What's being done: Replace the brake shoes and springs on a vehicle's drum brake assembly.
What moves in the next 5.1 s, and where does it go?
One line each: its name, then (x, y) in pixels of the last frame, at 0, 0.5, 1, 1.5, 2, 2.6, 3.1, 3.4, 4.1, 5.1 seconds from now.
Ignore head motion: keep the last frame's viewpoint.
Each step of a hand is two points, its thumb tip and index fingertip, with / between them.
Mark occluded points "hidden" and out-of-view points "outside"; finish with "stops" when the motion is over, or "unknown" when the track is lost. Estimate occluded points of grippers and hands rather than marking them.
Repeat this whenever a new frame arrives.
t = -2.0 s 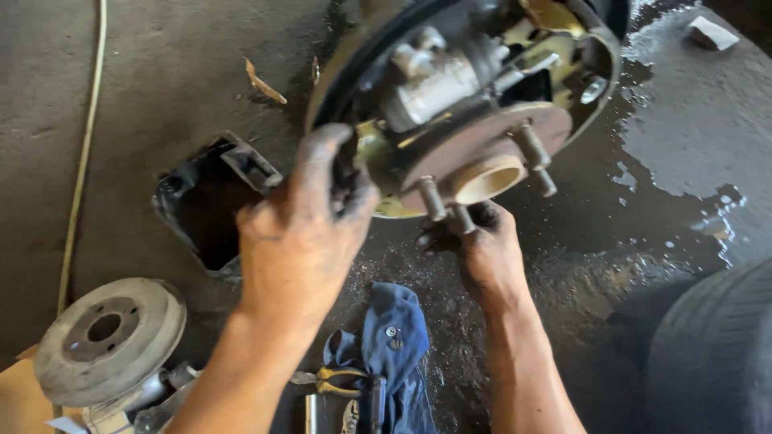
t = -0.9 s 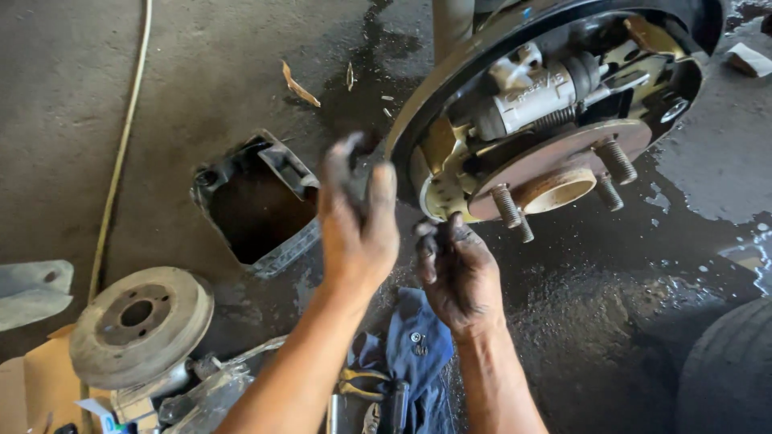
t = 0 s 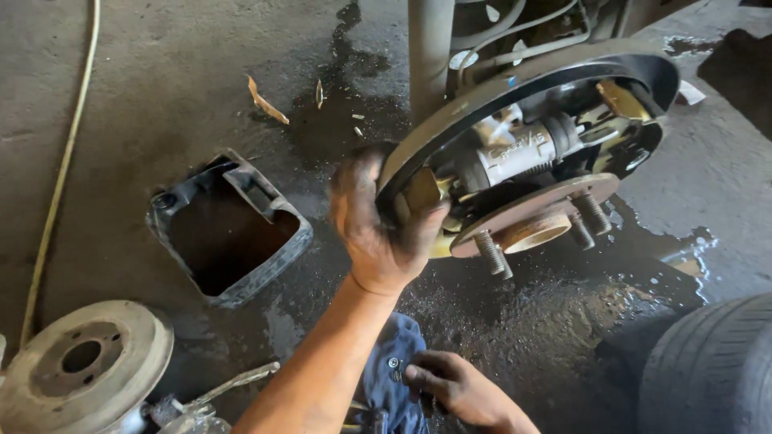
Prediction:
curved brass-coloured brake shoe: (437, 229) (442, 241) (448, 264) (449, 261) (444, 261) (444, 259) (454, 262) (448, 263) (445, 258) (440, 244)
left hand: (440, 199)/(395, 149) (416, 189)/(401, 159) (469, 207)/(402, 140) (494, 206)/(413, 137) (489, 213)/(410, 141) (482, 205)/(417, 146) (484, 203)/(416, 146) (478, 201)/(415, 149) (437, 209)/(373, 151) (372, 208)/(373, 194)
right hand: (405, 369)/(407, 388) (411, 398)/(410, 393) (425, 399)/(422, 411) (421, 395)/(416, 386) (398, 378)/(400, 359) (405, 383)/(401, 370) (400, 387)/(392, 356) (402, 384)/(385, 375) (417, 288)/(407, 280) (414, 290)/(422, 291)

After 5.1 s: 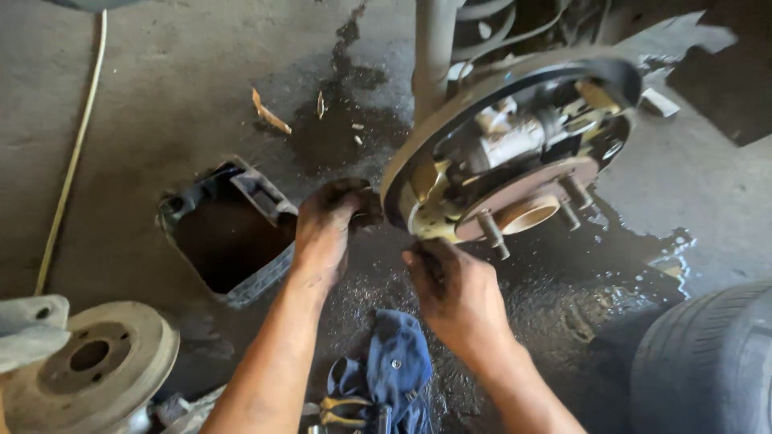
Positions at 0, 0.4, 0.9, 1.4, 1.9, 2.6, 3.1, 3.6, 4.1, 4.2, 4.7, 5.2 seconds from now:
curved brass-coloured brake shoe: (429, 217) (429, 217) (429, 217) (412, 224) stops
left hand: (362, 198)/(363, 186) (383, 187)/(392, 180) (386, 187)/(390, 182) (381, 187)/(386, 182) (382, 192)/(389, 176) (372, 184)/(373, 162) (361, 173)/(358, 158) (377, 205)/(389, 181) (378, 195)/(389, 169) (384, 201)/(395, 168) (377, 186)/(384, 162) (371, 186)/(384, 161)
right hand: (401, 263)/(408, 266) (412, 278)/(402, 275) (461, 161)/(420, 157) (415, 183)/(397, 176) (432, 189)/(410, 185) (429, 187)/(401, 184) (435, 193)/(408, 188) (430, 192)/(403, 186) (428, 189)/(400, 184) stops

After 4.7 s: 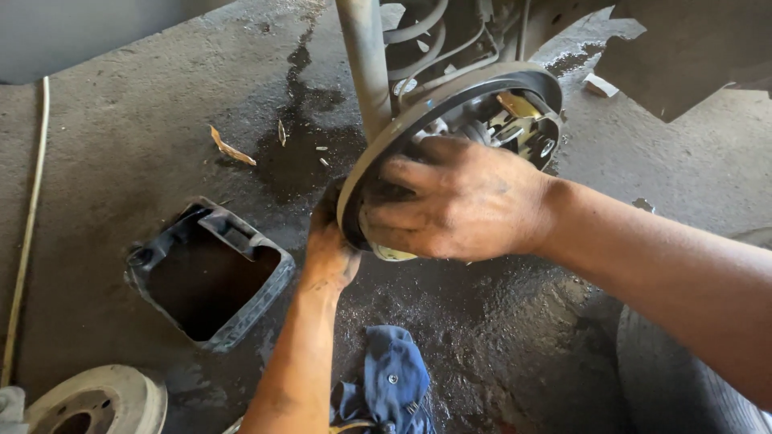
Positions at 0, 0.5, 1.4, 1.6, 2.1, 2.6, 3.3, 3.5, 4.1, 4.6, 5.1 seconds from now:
curved brass-coloured brake shoe: (388, 248) (391, 246) (395, 243) (396, 245) (397, 246) (398, 242) (401, 230) stops
left hand: (351, 208)/(355, 184) (345, 209)/(355, 183) (341, 200)/(362, 173) (344, 194)/(368, 168) (341, 192)/(373, 167) (384, 272)/(375, 246) (387, 261)/(382, 239) (388, 263)/(388, 238) (388, 268)/(384, 243) stops
right hand: (394, 216)/(370, 215) (394, 215)/(371, 212) (402, 212)/(377, 210) (401, 212)/(382, 207) (403, 215)/(377, 208) (402, 207)/(384, 201) (623, 171)/(627, 160) (503, 293)/(492, 283) (438, 296)/(417, 271) (428, 306)/(413, 293) (434, 417)/(422, 408)

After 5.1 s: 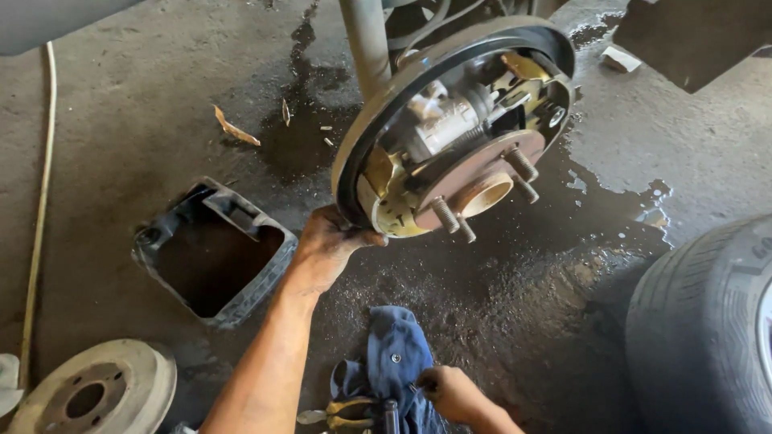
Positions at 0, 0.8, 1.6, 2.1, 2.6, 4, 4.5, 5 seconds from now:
small hold-down coil spring: (416, 387) (428, 284) (403, 222) (403, 221) (402, 222) (417, 259) hidden hidden
left hand: (382, 245)/(378, 224) (378, 245)/(374, 225) (382, 242)/(375, 225) (383, 243)/(380, 216) (389, 248)/(381, 209) (385, 243)/(379, 210) (380, 235)/(376, 204) (383, 239)/(376, 200)
right hand: (433, 393)/(420, 384) (435, 300)/(430, 285) (415, 232)/(420, 234) (415, 232)/(417, 235) (416, 233)/(416, 236) (432, 266)/(438, 265) (377, 199)/(390, 188) (382, 181)/(384, 184)

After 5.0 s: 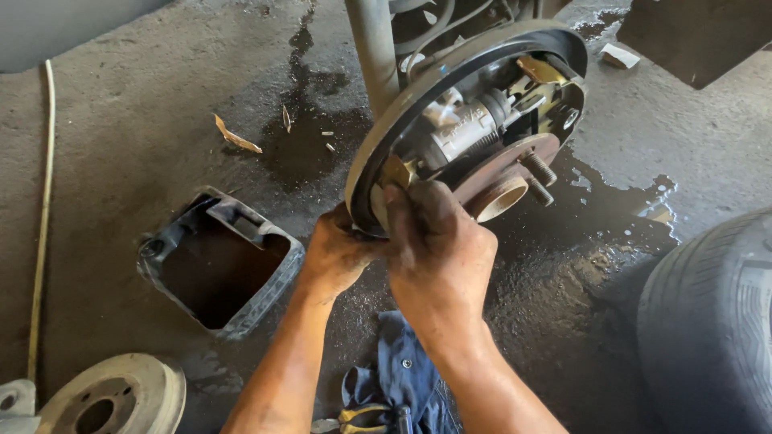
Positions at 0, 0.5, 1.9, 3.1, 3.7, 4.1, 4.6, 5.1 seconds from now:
right hand: (395, 201)/(397, 203) (451, 279)/(441, 287) (419, 242)/(413, 239) (420, 235)/(415, 242) (420, 236)/(417, 243) (420, 240)/(418, 243) (443, 283)/(434, 280) (413, 374)/(408, 360)

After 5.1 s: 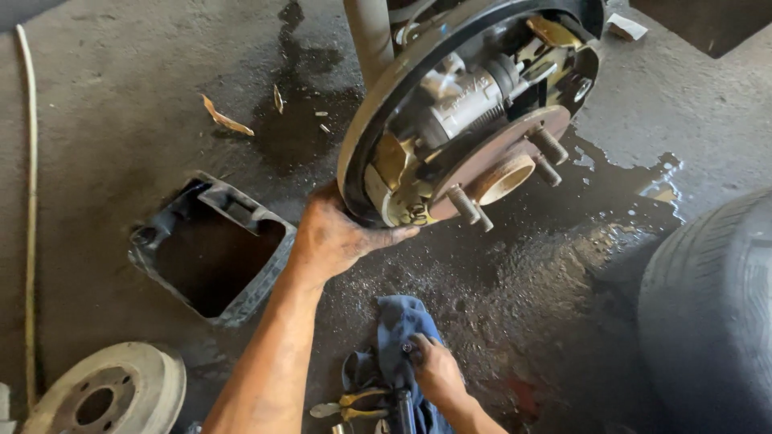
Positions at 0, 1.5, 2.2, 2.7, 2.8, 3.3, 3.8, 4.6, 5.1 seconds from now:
round metal retainer washer: (408, 347) (421, 221) (415, 219) (416, 220) (418, 220) (418, 223) (418, 223) hidden hidden
small hold-down coil spring: (416, 213) (412, 217) (409, 216) (410, 217) (411, 216) (410, 217) (379, 299) hidden hidden
left hand: (407, 236)/(387, 197) (405, 235)/(383, 200) (405, 237)/(384, 198) (406, 236)/(383, 200) (405, 236)/(382, 200) (408, 239)/(385, 181) (408, 240)/(383, 185) (412, 236)/(389, 196) (408, 231)/(389, 200)
right hand: (414, 359)/(408, 345) (432, 229)/(424, 230) (424, 231)/(415, 232) (424, 232)/(416, 236) (428, 232)/(420, 233) (420, 233)/(423, 226) (425, 230)/(429, 226) (394, 301)/(398, 298) (404, 347)/(400, 343)

